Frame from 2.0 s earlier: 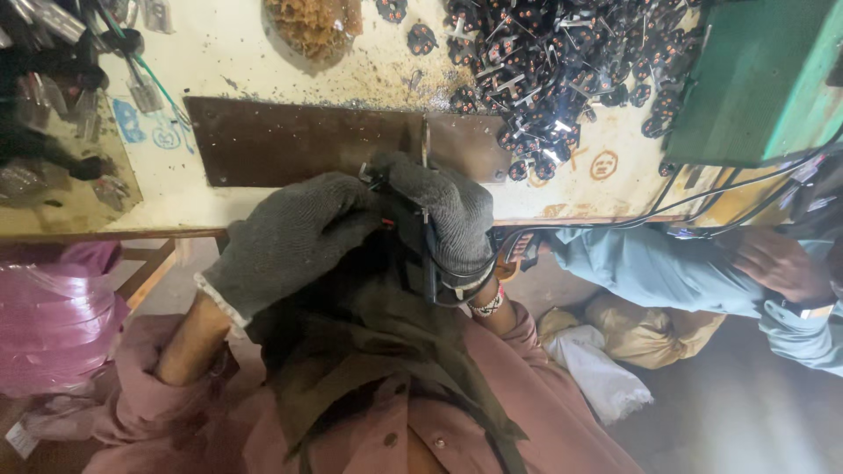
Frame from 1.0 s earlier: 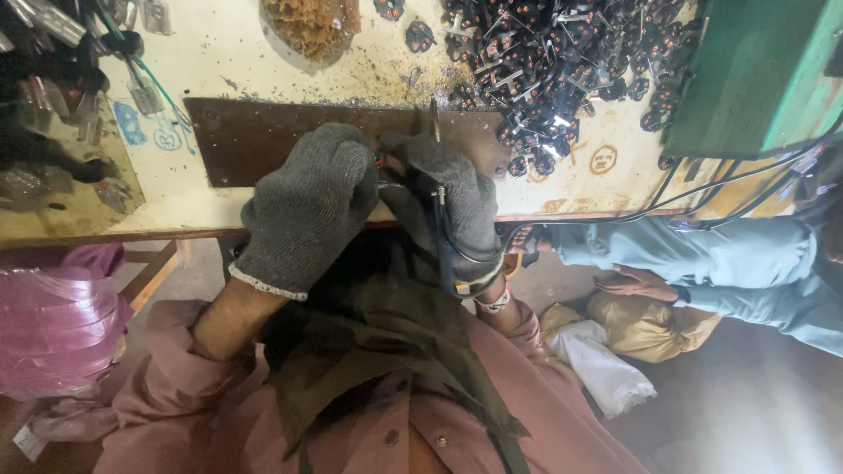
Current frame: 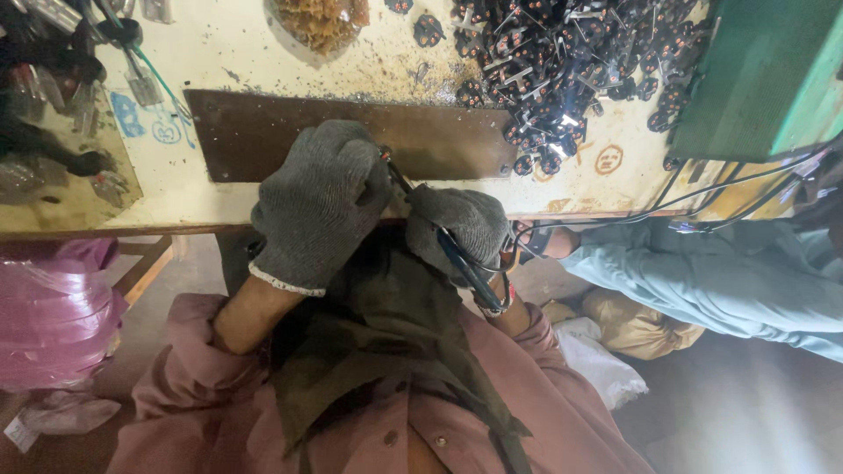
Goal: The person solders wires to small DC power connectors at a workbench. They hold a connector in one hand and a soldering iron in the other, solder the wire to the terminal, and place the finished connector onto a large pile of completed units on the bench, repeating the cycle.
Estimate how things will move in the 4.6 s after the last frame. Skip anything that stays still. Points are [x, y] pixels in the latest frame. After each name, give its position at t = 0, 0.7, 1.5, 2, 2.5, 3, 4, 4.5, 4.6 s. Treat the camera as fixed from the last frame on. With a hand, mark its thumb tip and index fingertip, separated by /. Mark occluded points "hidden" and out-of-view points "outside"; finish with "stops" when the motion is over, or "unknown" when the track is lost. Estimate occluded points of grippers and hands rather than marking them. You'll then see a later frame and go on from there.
soldering iron with dark blue handle: [447, 241] [447, 238] [466, 220] [516, 204] [446, 207] [489, 254] [497, 191] [475, 185] [473, 187]
small round black connector: [385, 154] [385, 155] [388, 156] [349, 154] [348, 152] [358, 156] [467, 89] hidden hidden
black cable with red and green wires: [378, 162] [380, 159] [382, 159] [342, 156] [343, 153] [351, 157] [375, 79] hidden hidden
small round black connector: hidden hidden hidden hidden [429, 140] [423, 121] stops
left hand: [380, 169]/[370, 165] [377, 176]/[371, 159] [380, 169]/[374, 154] [339, 161]/[334, 167] [339, 161]/[331, 164] [347, 159]/[344, 157] [398, 169]/[389, 121] outside outside
right hand: [406, 222]/[420, 204] [405, 215]/[423, 200] [450, 217]/[463, 179] [470, 145]/[491, 134] [436, 180]/[422, 148] [444, 200]/[460, 173] [465, 161]/[459, 159] [443, 149]/[453, 145] [442, 148]/[452, 136]

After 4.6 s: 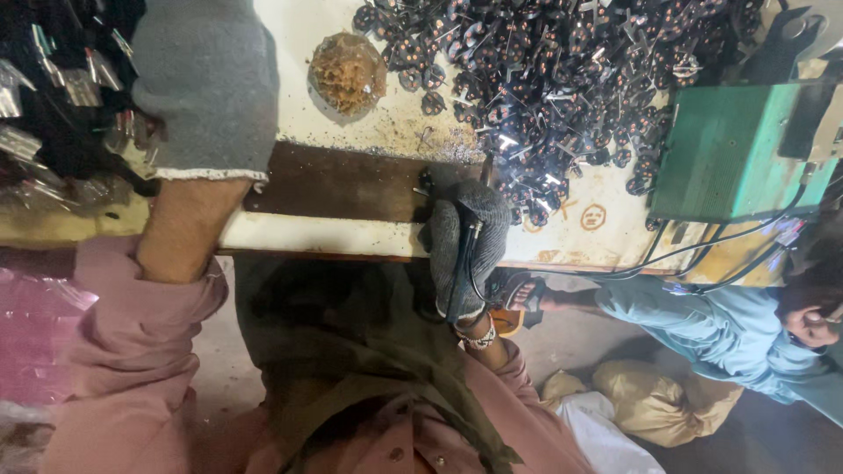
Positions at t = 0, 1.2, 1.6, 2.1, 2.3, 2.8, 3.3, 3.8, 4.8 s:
soldering iron with dark blue handle: [470, 240] [442, 256] [437, 267] [430, 289] [428, 285] [466, 263] [467, 240] [441, 235] [423, 281]
small round black connector: [427, 179] [427, 179] [427, 179] [427, 179] [427, 179] [427, 179] [427, 179] [393, 191] [380, 190]
black cable with red and green wires: hidden [355, 243] [333, 245] [330, 261] [338, 258] [381, 252] [292, 132] [342, 209] [359, 216]
left hand: [246, 43]/outside [350, 263]/[352, 241] [332, 253]/[325, 237] [334, 266]/[327, 246] [336, 269]/[332, 246] [374, 262]/[375, 248] [325, 125]/[310, 124] [348, 213]/[341, 203] [375, 215]/[369, 197]
right hand: [444, 205]/[453, 195] [408, 240]/[422, 219] [374, 257]/[388, 238] [366, 260]/[385, 247] [375, 261]/[379, 246] [408, 252]/[453, 218] [422, 203]/[463, 195] [397, 209]/[423, 186] [394, 265]/[405, 247]

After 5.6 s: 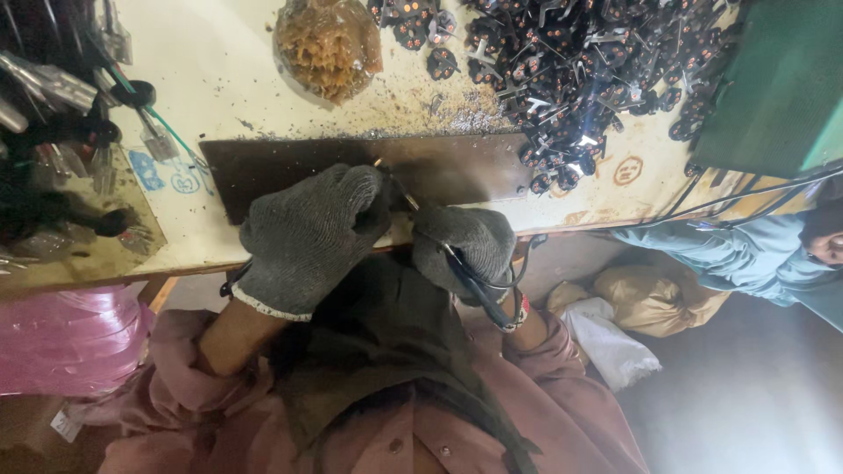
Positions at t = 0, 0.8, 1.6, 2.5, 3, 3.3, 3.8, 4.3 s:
soldering iron with dark blue handle: [453, 255] [533, 250] [460, 246] [476, 234] [483, 241] [485, 230] [478, 248] [467, 237]
small round black connector: [385, 171] [379, 176] [373, 172] [377, 180] [398, 195] [391, 191] [357, 165] [303, 136]
black cable with red and green wires: [365, 208] [366, 194] [357, 194] [370, 208] [386, 218] [383, 223] [348, 212] [310, 191]
left hand: [379, 202]/[370, 191] [371, 197]/[361, 191] [378, 203]/[355, 190] [378, 238]/[377, 225] [388, 238]/[392, 229] [393, 243]/[396, 226] [369, 216]/[358, 204] [335, 191]/[318, 177]
right hand: [411, 237]/[421, 229] [511, 254]/[495, 227] [397, 224]/[396, 208] [403, 232]/[407, 214] [413, 235]/[431, 202] [420, 229]/[440, 204] [417, 220]/[421, 199] [423, 196]/[429, 182]

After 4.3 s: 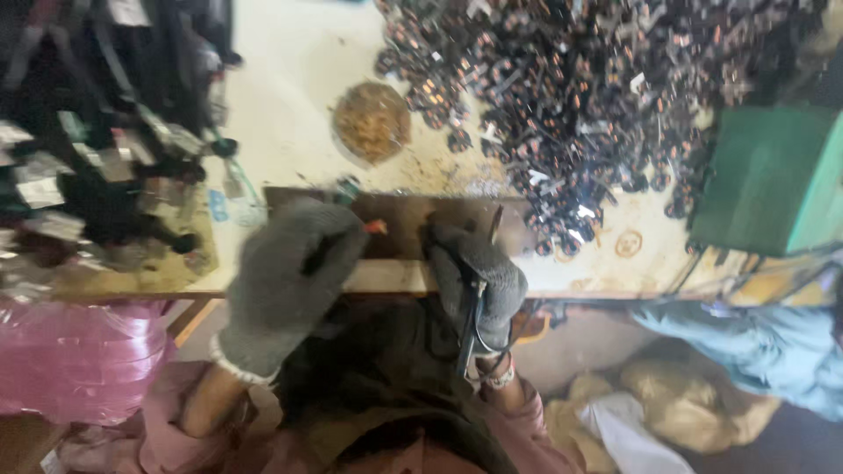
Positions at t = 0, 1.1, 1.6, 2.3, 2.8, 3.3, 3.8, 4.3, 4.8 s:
soldering iron with dark blue handle: [478, 292] [459, 283] [458, 280] [455, 320] [463, 314] [453, 321] [467, 310] [526, 261] [484, 277]
small round black connector: [346, 188] [415, 240] [417, 240] [411, 237] [410, 236] [413, 240] [412, 238] [384, 233] [382, 228]
black cable with red and green wires: [345, 233] [401, 242] [402, 242] [402, 244] [401, 244] [392, 242] [383, 240] [373, 238] [373, 233]
left hand: [365, 235]/[353, 222] [401, 254]/[398, 239] [405, 249]/[394, 239] [408, 249]/[395, 244] [405, 252]/[398, 246] [408, 267]/[400, 247] [406, 256]/[399, 245] [374, 236]/[369, 236] [369, 239]/[365, 248]
right hand: [441, 252]/[447, 239] [414, 258]/[437, 237] [415, 258]/[429, 232] [423, 308]/[437, 291] [433, 292]/[444, 278] [422, 308]/[431, 288] [444, 287]/[446, 277] [489, 210]/[511, 211] [475, 254]/[470, 225]

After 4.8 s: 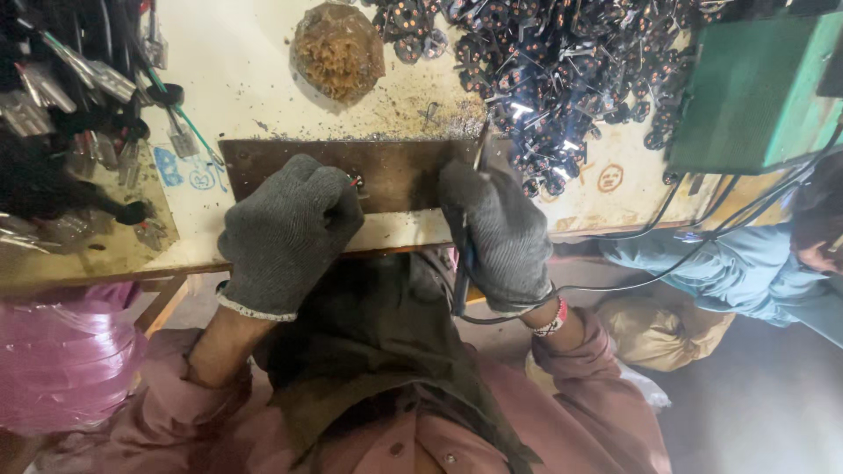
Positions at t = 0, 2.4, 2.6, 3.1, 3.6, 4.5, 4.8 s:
soldering iron with dark blue handle: [468, 224] [496, 236] [460, 293] [497, 275] [464, 242] [465, 249] [463, 250]
black cable with red and green wires: hidden [48, 288] [387, 198] [355, 221] [366, 235] [378, 246] [372, 251]
left hand: [343, 195]/[339, 205] outside [423, 236]/[432, 203] [358, 234]/[355, 224] [370, 246]/[367, 228] [377, 252]/[373, 233] [371, 263]/[371, 241]
right hand: [456, 202]/[450, 170] [470, 231]/[492, 183] [504, 266]/[500, 228] [434, 215]/[435, 210] [400, 236]/[405, 216] [395, 244]/[419, 221] [392, 245]/[402, 226]

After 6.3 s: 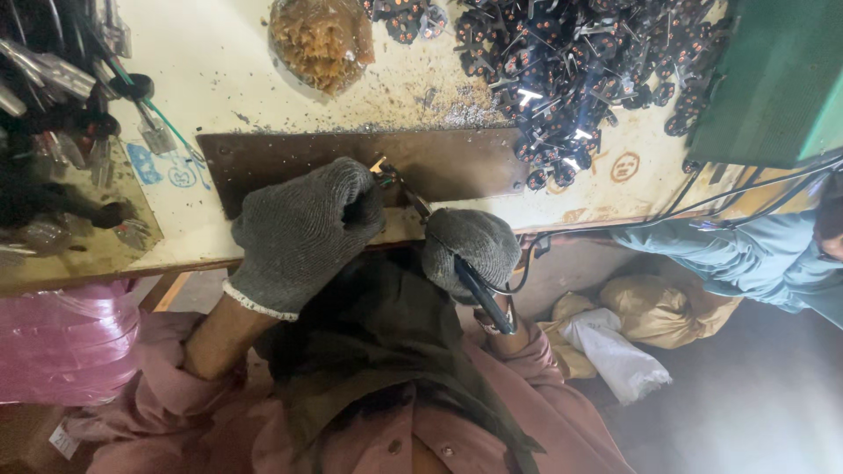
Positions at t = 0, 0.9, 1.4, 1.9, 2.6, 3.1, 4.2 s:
soldering iron with dark blue handle: [460, 261] [454, 261] [435, 270] [443, 257] [420, 263] [448, 260] [475, 234]
left hand: [375, 200]/[360, 194] [380, 200]/[373, 187] [384, 216]/[373, 193] [382, 193]/[372, 182] [387, 192]/[365, 187] [389, 191]/[368, 189] [380, 230]/[381, 213]
right hand: [430, 239]/[438, 225] [417, 240]/[428, 225] [408, 250]/[414, 238] [412, 230]/[420, 213] [392, 245]/[397, 231] [388, 237]/[395, 212] [402, 227]/[424, 200]

